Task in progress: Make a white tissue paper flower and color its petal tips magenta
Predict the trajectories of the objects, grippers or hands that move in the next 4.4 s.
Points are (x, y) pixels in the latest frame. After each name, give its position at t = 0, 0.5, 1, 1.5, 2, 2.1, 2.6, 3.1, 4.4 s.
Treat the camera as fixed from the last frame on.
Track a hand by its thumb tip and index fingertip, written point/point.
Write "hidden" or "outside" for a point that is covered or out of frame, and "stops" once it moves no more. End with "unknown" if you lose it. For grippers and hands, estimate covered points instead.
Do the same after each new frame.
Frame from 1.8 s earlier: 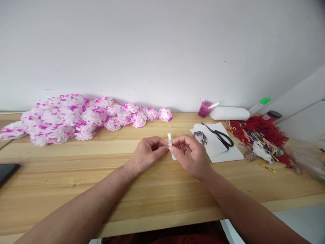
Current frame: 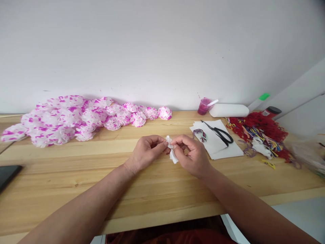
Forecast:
left hand: (170, 143)/(170, 149) (169, 143)/(171, 151) (170, 142)/(171, 152) (170, 143)/(170, 153) (170, 144)/(170, 153) (170, 144)/(170, 153) (170, 144)/(170, 153) (171, 150)/(172, 153) (170, 145)/(171, 155)
right hand: (177, 147)/(172, 146) (174, 148)/(174, 146) (172, 149)/(173, 147) stops

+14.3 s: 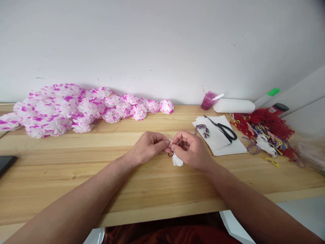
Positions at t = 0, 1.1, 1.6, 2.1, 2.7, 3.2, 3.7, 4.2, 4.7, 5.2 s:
folded white tissue paper tied with string: (174, 153) (174, 154) (174, 155) (174, 155) (174, 155) (172, 145) (172, 140) (173, 142) (173, 142) (174, 147)
left hand: (171, 142)/(172, 150) (170, 148)/(173, 152) (170, 148)/(172, 152) (170, 148)/(172, 152) (170, 149)/(172, 152) (171, 143)/(170, 146) stops
right hand: (172, 147)/(174, 146) (174, 149)/(175, 147) (173, 150)/(174, 148) (173, 150)/(174, 148) (173, 150)/(174, 148) (175, 145)/(176, 144) (177, 144)/(175, 143) (174, 143)/(174, 141) stops

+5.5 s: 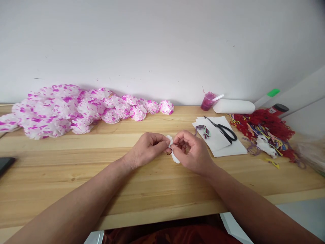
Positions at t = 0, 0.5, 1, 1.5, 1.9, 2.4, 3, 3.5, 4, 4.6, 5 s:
left hand: (170, 142)/(170, 152) (170, 144)/(171, 153) (170, 145)/(171, 153) (171, 144)/(170, 153) (170, 144)/(170, 153) (170, 145)/(170, 153) (170, 145)/(170, 154) (171, 149)/(171, 154) stops

